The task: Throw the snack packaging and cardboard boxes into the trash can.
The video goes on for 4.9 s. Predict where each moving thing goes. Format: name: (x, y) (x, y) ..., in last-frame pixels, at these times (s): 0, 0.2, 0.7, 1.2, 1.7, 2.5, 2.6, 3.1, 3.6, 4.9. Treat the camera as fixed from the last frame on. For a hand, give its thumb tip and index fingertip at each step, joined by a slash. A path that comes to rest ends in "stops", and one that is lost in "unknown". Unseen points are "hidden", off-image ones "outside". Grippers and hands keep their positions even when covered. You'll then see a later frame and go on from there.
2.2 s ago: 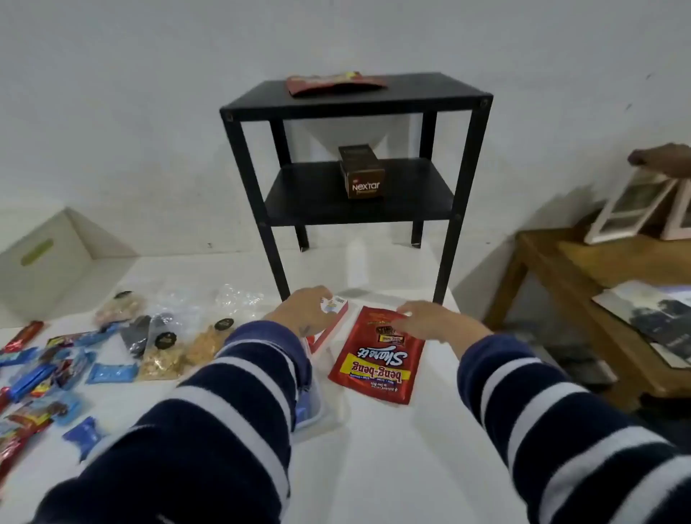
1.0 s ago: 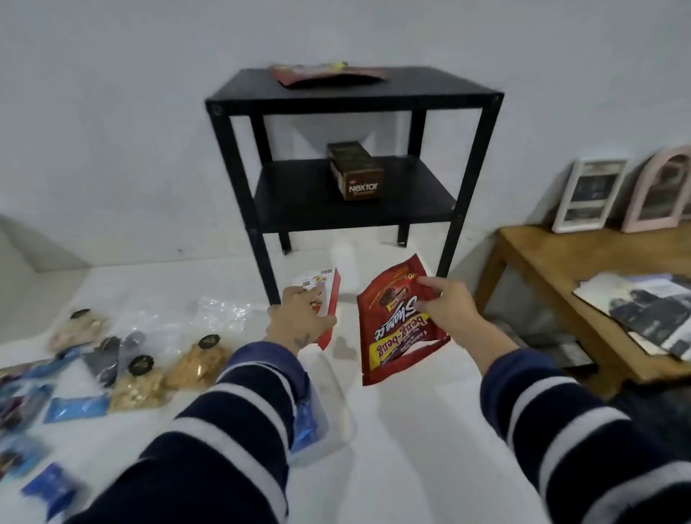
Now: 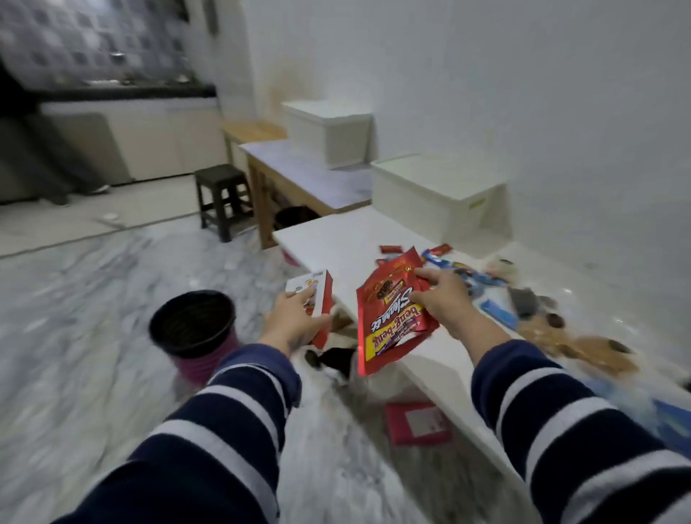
small red and white cardboard box: (312, 303) (239, 304) (160, 293) (156, 288) (181, 323) (199, 337) stops
red Beng-Beng Share It pouch: (393, 312) (293, 299) (211, 261) (183, 261) (190, 303) (179, 271) (179, 271) hidden hidden hidden
left hand: (329, 314)/(314, 284) (254, 310)/(238, 290) (174, 284)/(157, 284) (162, 271)/(152, 281) (187, 304)/(177, 318) (179, 216)/(177, 216) (189, 201)/(189, 200) (279, 187)/(288, 186) (415, 250)/(428, 250) outside
right hand: (407, 298)/(413, 269) (308, 286)/(316, 262) (220, 255)/(217, 241) (198, 260)/(197, 253) (202, 302)/(202, 297) (199, 215)/(205, 215) (207, 200)/(215, 200) (290, 196)/(309, 197) (433, 281)/(465, 286) outside

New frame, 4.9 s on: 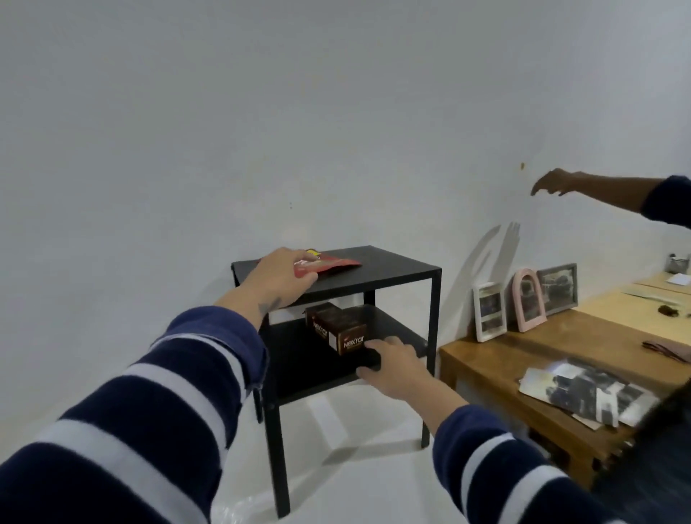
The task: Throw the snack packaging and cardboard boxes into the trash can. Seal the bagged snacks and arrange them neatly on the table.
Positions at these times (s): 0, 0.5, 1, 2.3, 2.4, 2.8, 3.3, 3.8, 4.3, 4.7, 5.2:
red Beng-Beng pouch with torn strip: (322, 263) (312, 263) (307, 281) hidden hidden hidden hidden hidden hidden hidden hidden
brown Nextar cardboard box: (336, 327) (336, 324) (355, 339) hidden hidden hidden hidden hidden hidden hidden hidden
left hand: (316, 271)/(317, 257) (327, 271)/(320, 266) (310, 298)/(319, 281) unknown
right hand: (357, 366)/(365, 338) (335, 336)/(339, 323) (356, 363)/(367, 334) unknown

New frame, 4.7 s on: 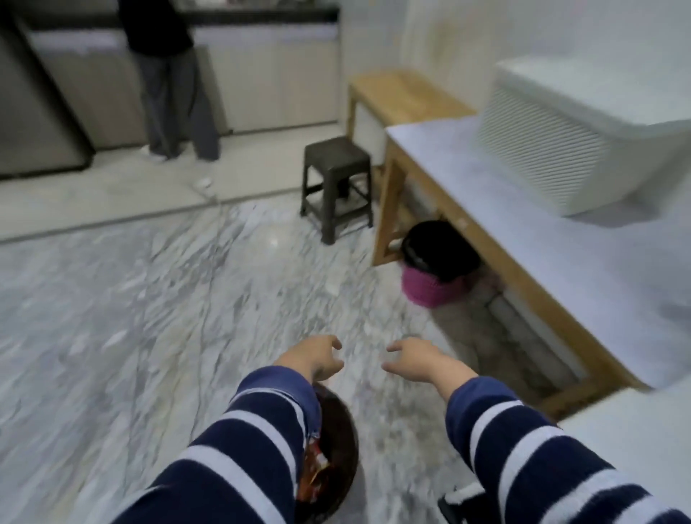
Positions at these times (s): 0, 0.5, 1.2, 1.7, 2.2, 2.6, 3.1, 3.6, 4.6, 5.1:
left hand: (344, 359)/(339, 344) (580, 429)/(579, 401) unknown
right hand: (380, 362)/(387, 345) (685, 507)/outside unknown

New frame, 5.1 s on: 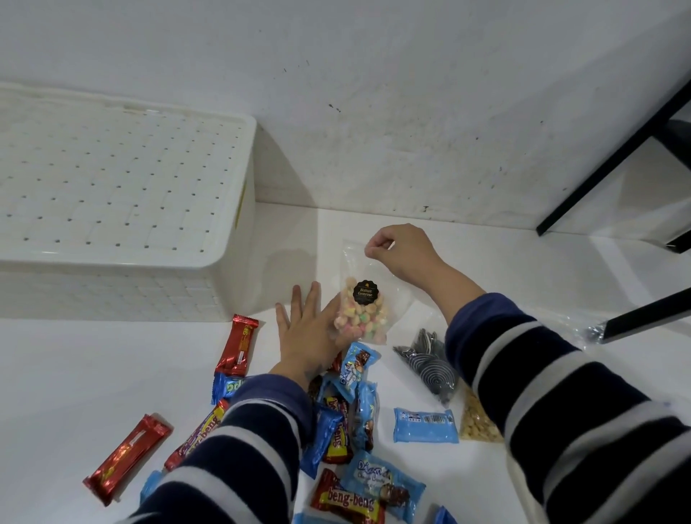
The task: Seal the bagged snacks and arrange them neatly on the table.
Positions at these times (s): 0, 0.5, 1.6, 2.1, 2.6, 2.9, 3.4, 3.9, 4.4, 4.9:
clear bag of pastel candies: (365, 298) (364, 298) (363, 298) (367, 300) (369, 308) (371, 305) (357, 287) (337, 208) stops
left hand: (357, 327)/(339, 290) (355, 326)/(333, 286) (354, 326)/(333, 287) (361, 320)/(327, 281) (371, 261)/(379, 274) (375, 275)/(373, 271) (367, 313)/(328, 252) (347, 327)/(320, 266) (344, 325)/(320, 266) (474, 359)/(453, 302)
right hand: (369, 250)/(367, 252) (370, 246)/(361, 251) (348, 247)/(343, 250) (395, 260)/(383, 257) (384, 269)/(381, 272) (388, 258)/(382, 267) (370, 297)/(398, 235) (357, 220)/(348, 179) (367, 240)/(360, 213) (505, 300)/(493, 286)

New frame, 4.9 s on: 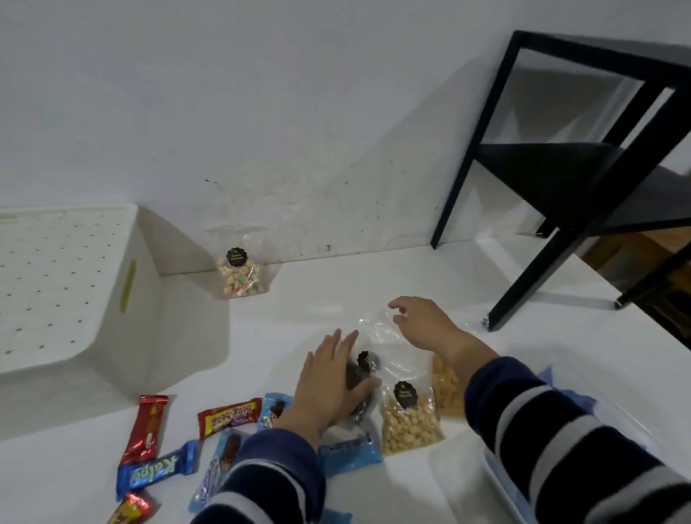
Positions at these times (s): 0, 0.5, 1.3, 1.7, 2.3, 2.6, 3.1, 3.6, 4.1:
clear bag of dark cookies: (362, 372) (353, 371) (339, 359) (338, 359) (336, 359) (336, 358) (336, 358) (339, 358) (346, 366)
left hand: (378, 376)/(354, 328) (363, 393)/(331, 346) (350, 380)/(313, 343) (349, 380)/(312, 343) (350, 380)/(313, 344) (350, 381)/(312, 343) (349, 380)/(311, 343) (348, 356)/(323, 340) (336, 313)/(343, 319)
right hand: (397, 314)/(388, 304) (419, 338)/(402, 342) (354, 304)/(356, 306) (343, 301)/(347, 305) (331, 300)/(333, 303) (325, 297)/(322, 305) (316, 300)/(317, 301) (354, 309)/(344, 309) (351, 312)/(350, 319)

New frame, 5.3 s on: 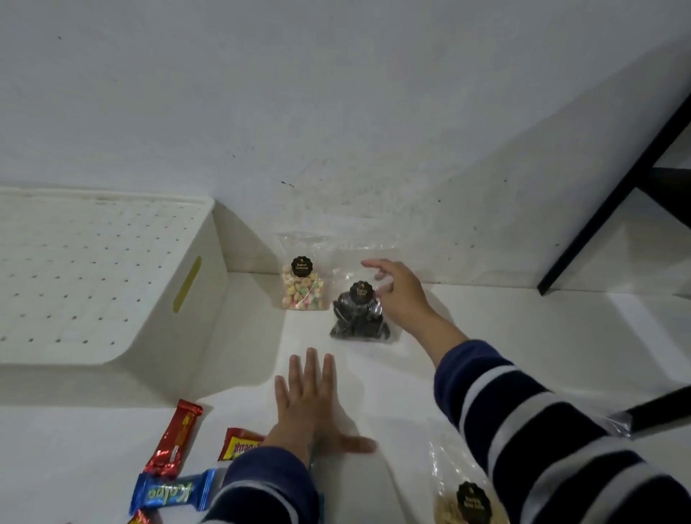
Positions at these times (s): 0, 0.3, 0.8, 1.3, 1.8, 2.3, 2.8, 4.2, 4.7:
clear bag of dark cookies: (362, 300) (349, 282) (354, 287) stops
clear bag of small pale yellow snacks: (471, 501) (471, 501) (471, 501) (471, 501) (439, 447) stops
left hand: (374, 444)/(325, 351) (374, 444)/(328, 351) (374, 431)/(349, 371) outside/(434, 445) (446, 518)/(416, 426) (456, 522)/(416, 435) stops
right hand: (391, 295)/(364, 264) (371, 280)/(350, 249) (426, 365)/(409, 355) (510, 435)/(489, 436) (513, 433)/(503, 424) (503, 420)/(496, 416) (496, 412)/(494, 415) (449, 388)/(442, 392) (515, 428)/(499, 418)

